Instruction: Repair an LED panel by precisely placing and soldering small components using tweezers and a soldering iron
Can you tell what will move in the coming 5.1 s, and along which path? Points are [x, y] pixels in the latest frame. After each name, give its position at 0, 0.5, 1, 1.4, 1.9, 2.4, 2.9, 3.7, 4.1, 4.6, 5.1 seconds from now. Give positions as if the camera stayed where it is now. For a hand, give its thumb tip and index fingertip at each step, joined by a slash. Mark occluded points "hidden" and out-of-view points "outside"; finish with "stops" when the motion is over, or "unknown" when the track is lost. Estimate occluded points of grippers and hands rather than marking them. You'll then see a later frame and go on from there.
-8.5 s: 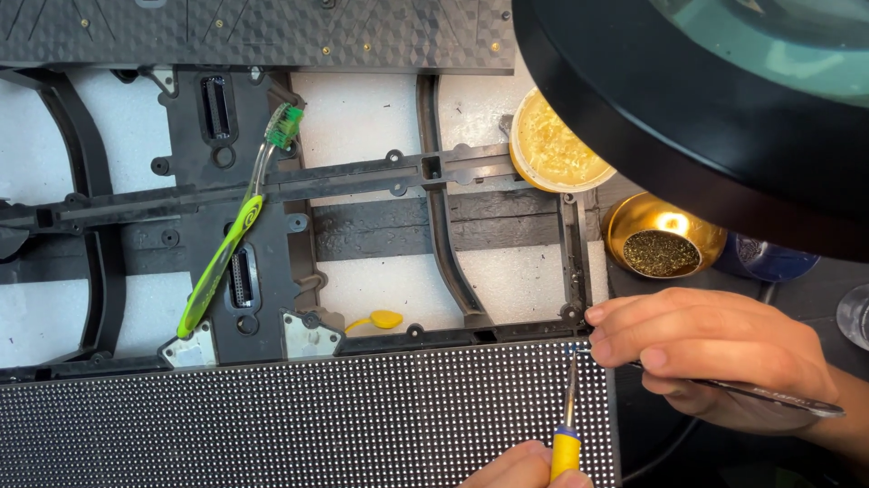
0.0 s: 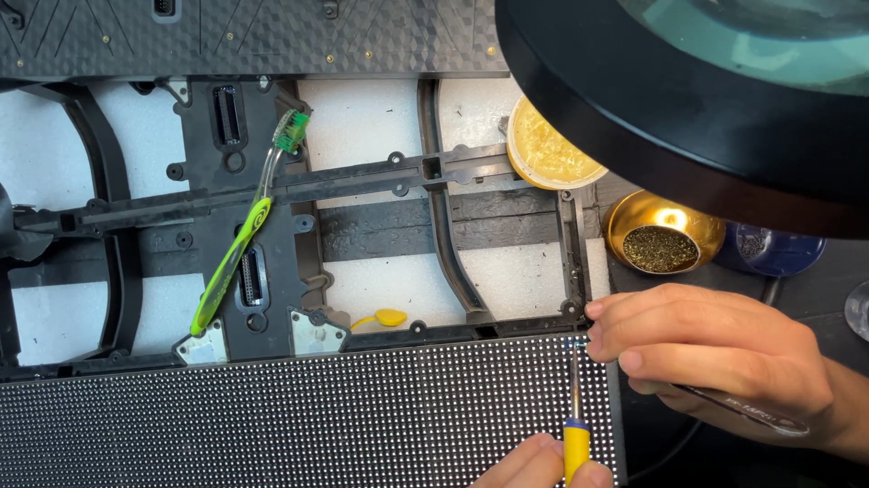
yellow and blue soldering iron: hidden hidden [558, 443] [557, 441] [531, 424] [692, 486] outside [656, 460] [635, 455] stops
dark metal tweezers: [706, 393] [706, 394] [707, 393] [734, 364] outside outside outside [550, 361] stops
right hand: [659, 394]/[632, 363] [654, 392]/[629, 362] [661, 394]/[631, 358] [675, 360]/[655, 339] [673, 467]/[647, 454] outside outside outside outside/[612, 487] outside/[612, 485] outside/[611, 483]

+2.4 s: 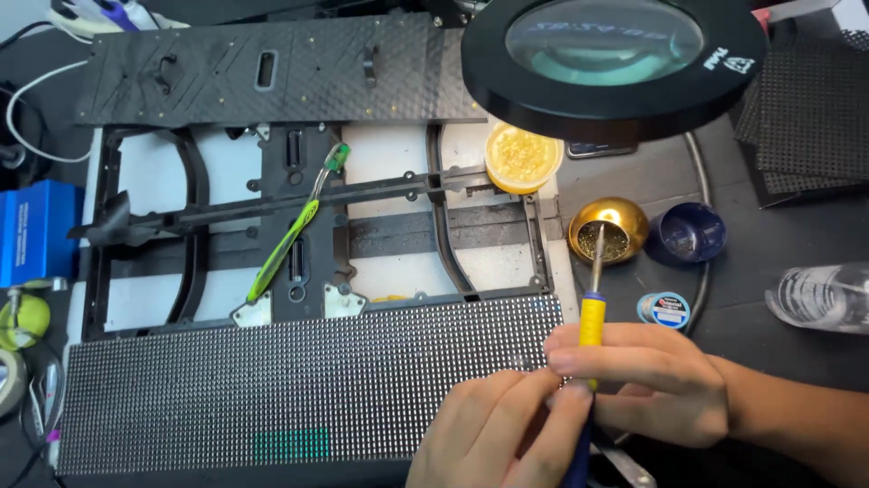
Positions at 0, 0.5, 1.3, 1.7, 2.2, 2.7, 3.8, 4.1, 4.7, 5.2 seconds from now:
yellow and blue soldering iron: [592, 323] [687, 315] [596, 365] [588, 377] stops
dark metal tweezers: [614, 457] [468, 446] [500, 249] [503, 254] [505, 256] stops
left hand: [563, 398]/[581, 387] [473, 382]/[476, 354] [519, 258]/[520, 241] [521, 263]/[519, 245] [525, 260]/[523, 248] [525, 263]/[523, 249] [524, 262]/[526, 251] stops
right hand: [604, 403]/[577, 377] [648, 425]/[703, 385] [604, 402]/[579, 391] [601, 410]/[570, 404] [596, 407]/[570, 399] [591, 407]/[568, 395] [604, 408]/[576, 400] [599, 407]/[571, 398] [600, 410]/[579, 404] [599, 408]/[577, 402]

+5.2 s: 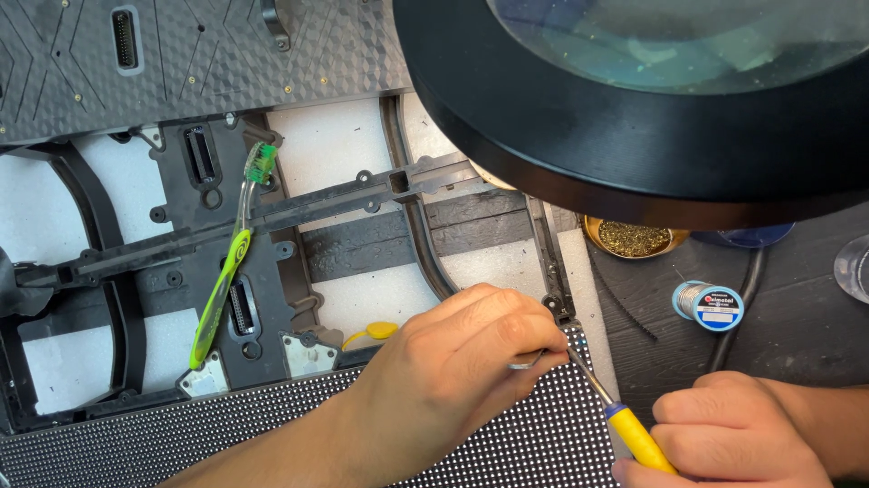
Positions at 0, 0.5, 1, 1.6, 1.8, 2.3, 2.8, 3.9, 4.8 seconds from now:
yellow and blue soldering iron: [631, 431] [629, 430] [629, 430] [629, 430] [627, 428] [627, 428] [628, 428] [624, 431] [656, 434]
right hand: [654, 480]/[621, 462] [652, 480]/[615, 463] [651, 477]/[618, 463] [653, 475]/[632, 464] [644, 474]/[615, 461] [648, 479]/[620, 464] [646, 474]/[617, 460] [640, 476]/[614, 462] [627, 475]/[669, 475]

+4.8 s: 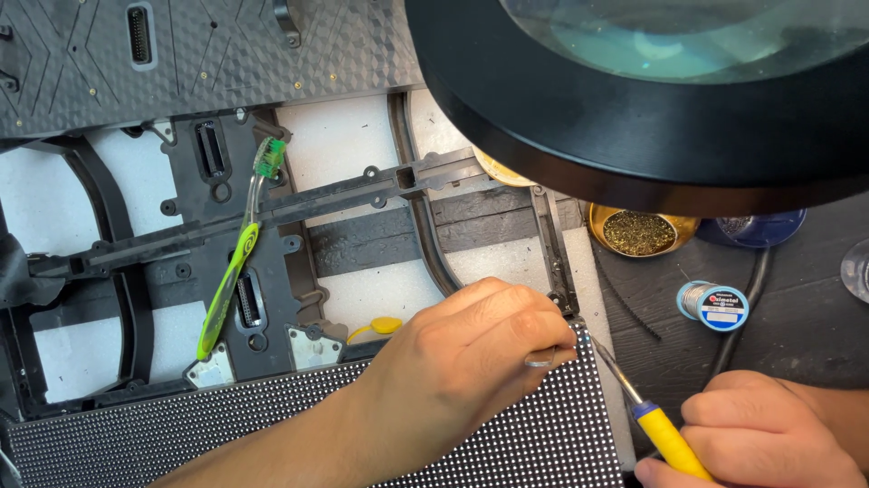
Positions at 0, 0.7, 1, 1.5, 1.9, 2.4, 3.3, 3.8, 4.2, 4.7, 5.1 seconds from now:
yellow and blue soldering iron: [661, 430] [665, 413] [662, 404] [657, 404] [658, 407] [655, 411] [640, 423] [639, 422] [639, 426] [638, 425] [631, 427]
dark metal tweezers: [542, 362] [492, 289] [509, 309] [513, 315] [519, 320] [517, 318] [528, 329] [527, 329] [528, 330] stops
left hand: [559, 357]/[565, 349] [528, 312]/[530, 304] [540, 336]/[541, 320] [546, 341]/[541, 329] [549, 344]/[544, 330] [551, 344]/[547, 330] [555, 348]/[556, 333] stops
right hand: [632, 470]/[674, 471] [664, 463]/[644, 448] [664, 464]/[638, 442] [661, 464]/[634, 443] [658, 462]/[632, 443] [656, 462]/[632, 444] [677, 464]/[625, 453] [676, 468]/[622, 453] [675, 464]/[626, 455] [671, 468]/[621, 457] [653, 469]/[619, 456]

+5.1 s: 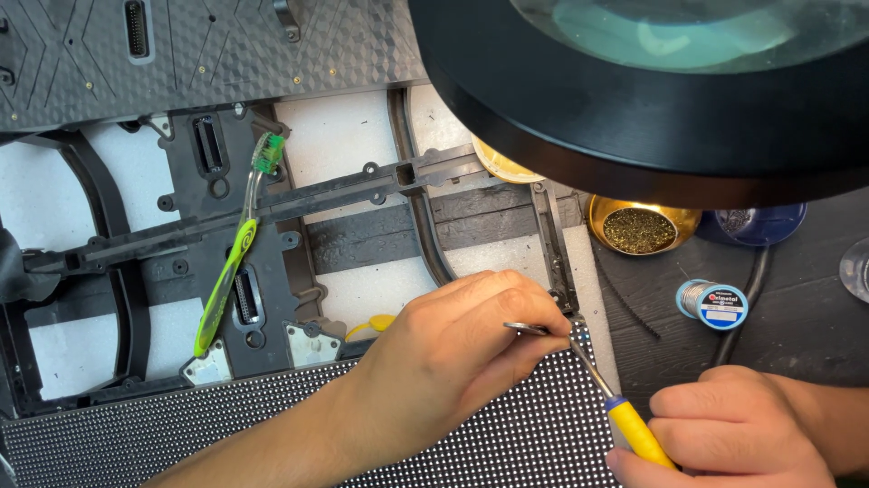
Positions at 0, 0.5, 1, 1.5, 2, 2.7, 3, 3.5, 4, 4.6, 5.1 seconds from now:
yellow and blue soldering iron: [630, 424] [623, 427] [621, 430] [620, 430] [620, 429] [652, 438] [667, 423] [682, 402] [726, 356] [709, 351] [700, 350]
dark metal tweezers: [532, 329] [530, 328] [529, 329] [528, 329] [529, 329] [526, 326] [530, 327] [472, 273] [557, 333] [501, 361] [499, 332]
left hand: [560, 347]/[558, 334] [555, 348]/[558, 334] [560, 349]/[556, 337] [560, 350]/[556, 339] [557, 350]/[553, 341] [557, 349]/[553, 338] [557, 348]/[557, 335] [526, 310]/[519, 285] [555, 394]/[549, 315] [557, 357]/[560, 336] [547, 337]/[546, 319]
right hand: [652, 467]/[618, 454] [624, 456]/[614, 453] [627, 462]/[614, 454] [633, 465]/[614, 453] [625, 466]/[614, 455] [630, 468]/[651, 465] [654, 471]/[638, 458] [678, 472]/[651, 437] [726, 474]/[709, 443] [727, 467]/[698, 431] [719, 469]/[692, 433]

